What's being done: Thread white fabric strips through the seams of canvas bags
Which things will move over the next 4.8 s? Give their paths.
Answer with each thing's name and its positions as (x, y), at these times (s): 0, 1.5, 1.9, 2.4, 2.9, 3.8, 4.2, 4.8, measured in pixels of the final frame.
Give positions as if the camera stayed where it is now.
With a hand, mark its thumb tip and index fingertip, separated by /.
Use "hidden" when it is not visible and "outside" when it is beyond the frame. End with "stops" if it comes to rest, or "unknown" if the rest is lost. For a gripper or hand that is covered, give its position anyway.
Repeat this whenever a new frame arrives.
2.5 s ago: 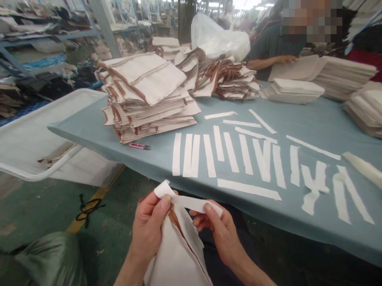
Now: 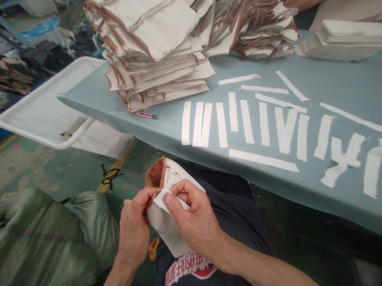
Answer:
cream canvas bag with brown lining: (172, 211) (184, 208) (194, 203) (195, 205) (200, 234) (195, 217) (196, 223) (202, 230)
white fabric strip: (164, 200) (183, 200) (192, 200) (192, 197) (207, 241) (187, 232) (193, 236) (200, 248)
left hand: (135, 195)/(163, 200) (172, 190)/(177, 199) (182, 186)/(187, 192) (179, 181)/(187, 189) (180, 189)/(186, 209) (166, 190)/(178, 192) (176, 196)/(168, 212) (181, 206)/(152, 228)
right hand: (162, 196)/(169, 204) (174, 186)/(185, 199) (181, 182)/(195, 194) (189, 176)/(201, 188) (185, 197)/(181, 167) (180, 192)/(187, 192) (193, 195)/(192, 201) (189, 203)/(192, 211)

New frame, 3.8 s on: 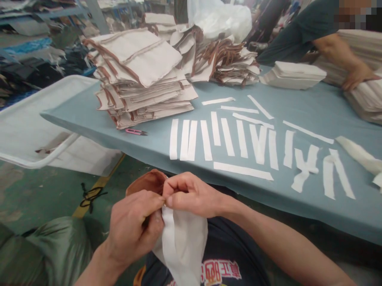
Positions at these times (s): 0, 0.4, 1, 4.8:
cream canvas bag with brown lining: (179, 230) (180, 236) (184, 242) (126, 214)
white fabric strip: (171, 246) (177, 249) (182, 260) hidden
left hand: (152, 206)/(164, 207) (161, 211)/(154, 228) (166, 220)/(136, 245) (142, 182)/(130, 210)
right hand: (164, 207)/(172, 206) (177, 208)/(176, 214) (172, 216)/(175, 224) (134, 204)/(145, 180)

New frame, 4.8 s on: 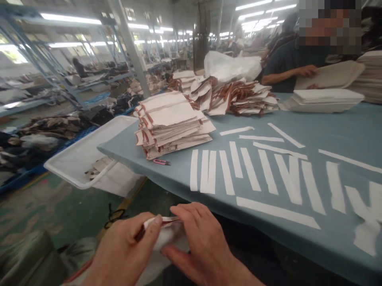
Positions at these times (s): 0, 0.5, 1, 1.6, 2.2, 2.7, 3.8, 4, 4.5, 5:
cream canvas bag with brown lining: (158, 250) (226, 250) (213, 239) (217, 242) (226, 244) (227, 248) (223, 242) (221, 241) (222, 242) (218, 238)
white fabric strip: hidden hidden (213, 231) (216, 230) (223, 235) (223, 236) (218, 229) (217, 226) (218, 229) (215, 226)
left hand: (172, 219)/(159, 245) (199, 239)/(204, 227) (212, 240)/(215, 248) (214, 243)/(215, 256) (220, 244)/(224, 255) (223, 246)/(226, 257) (220, 238)/(219, 247) (221, 236)/(218, 244) (220, 239)/(217, 249) (216, 234)/(214, 248)
right hand: (164, 240)/(174, 216) (254, 250)/(243, 251) (217, 245)/(220, 244) (216, 235)/(222, 238) (228, 246)/(229, 248) (230, 247)/(225, 250) (225, 238)/(224, 243) (227, 237)/(226, 240) (226, 233)/(226, 242) (223, 231)/(223, 239)

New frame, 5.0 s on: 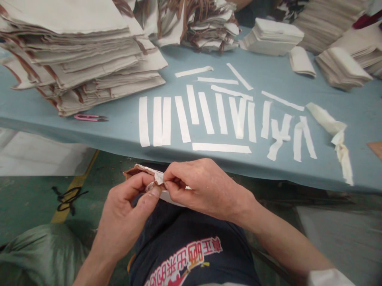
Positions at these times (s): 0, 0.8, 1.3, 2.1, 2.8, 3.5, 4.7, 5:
cream canvas bag with brown lining: (162, 188) (150, 191) (142, 195) (150, 197) (149, 190) (159, 188) hidden hidden
white fabric strip: (159, 178) (148, 193) (141, 191) (152, 194) (145, 191) (145, 193) hidden hidden
white fabric strip: (143, 122) (143, 122) (143, 122) (143, 122) (143, 122) (143, 122) (143, 124) (115, 117)
left hand: (159, 186)/(158, 199) (146, 197)/(146, 208) unknown
right hand: (167, 180)/(168, 188) (151, 205)/(159, 205) (149, 204)/(155, 203) (160, 211)/(166, 207) (146, 204)/(165, 206) (149, 209)/(165, 206) (138, 105)/(141, 109) (116, 111)/(127, 120)

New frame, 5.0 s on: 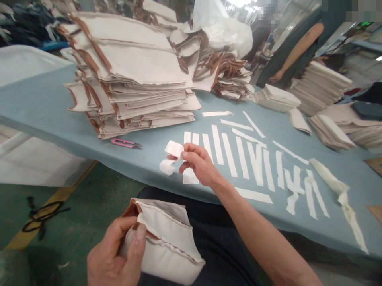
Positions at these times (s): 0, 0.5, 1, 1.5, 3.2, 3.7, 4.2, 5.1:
cream canvas bag with brown lining: hidden (214, 280) outside outside (198, 275) (193, 265) (187, 250) outside
white fabric strip: (171, 156) (224, 237) (246, 241) (237, 264) (210, 251) (207, 248) (203, 249) outside
right hand: (176, 153)/(178, 160) (227, 233)/(219, 232) (268, 266)/(236, 245) (255, 265)/(227, 257) (203, 254)/(203, 255) (201, 246)/(200, 249) (194, 248)/(197, 249) (218, 284)/(213, 269)

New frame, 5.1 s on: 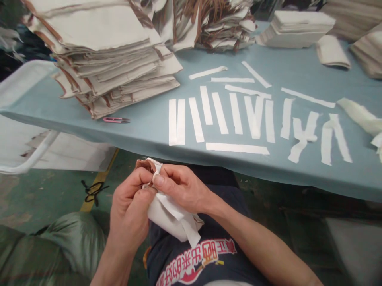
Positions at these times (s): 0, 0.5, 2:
cream canvas bag with brown lining: (167, 208) (164, 230) (167, 200)
white fabric strip: (179, 214) (174, 224) (164, 232)
left hand: (157, 185)/(153, 196) (149, 193)/(147, 196) (151, 203)/(169, 203)
right hand: (142, 184)/(168, 191) (156, 175)/(165, 183) (162, 201)/(166, 204)

